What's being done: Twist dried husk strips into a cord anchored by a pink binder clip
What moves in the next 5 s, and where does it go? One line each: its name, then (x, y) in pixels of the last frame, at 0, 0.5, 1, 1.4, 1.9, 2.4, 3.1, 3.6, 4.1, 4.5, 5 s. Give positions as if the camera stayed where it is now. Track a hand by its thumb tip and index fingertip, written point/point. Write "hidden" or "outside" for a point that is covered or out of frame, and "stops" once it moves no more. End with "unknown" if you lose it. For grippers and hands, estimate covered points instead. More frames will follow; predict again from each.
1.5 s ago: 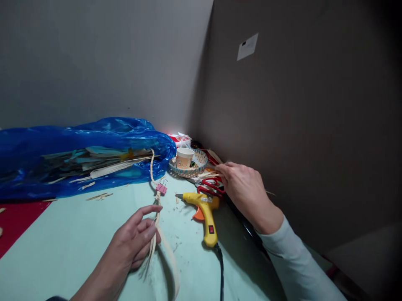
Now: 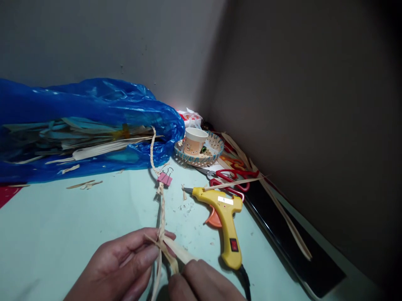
twisted husk cord: hidden hidden (161, 223) (159, 225) (157, 230) stops

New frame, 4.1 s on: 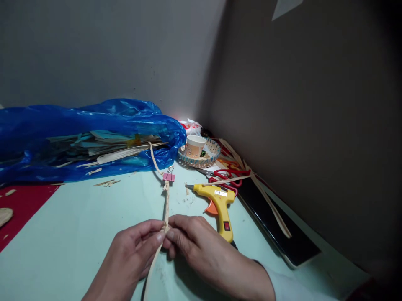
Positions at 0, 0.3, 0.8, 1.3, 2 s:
right hand: (168, 229)/(168, 249) (170, 227)/(170, 250) (172, 230)/(169, 245) (173, 233)/(168, 244) (190, 246)/(180, 241)

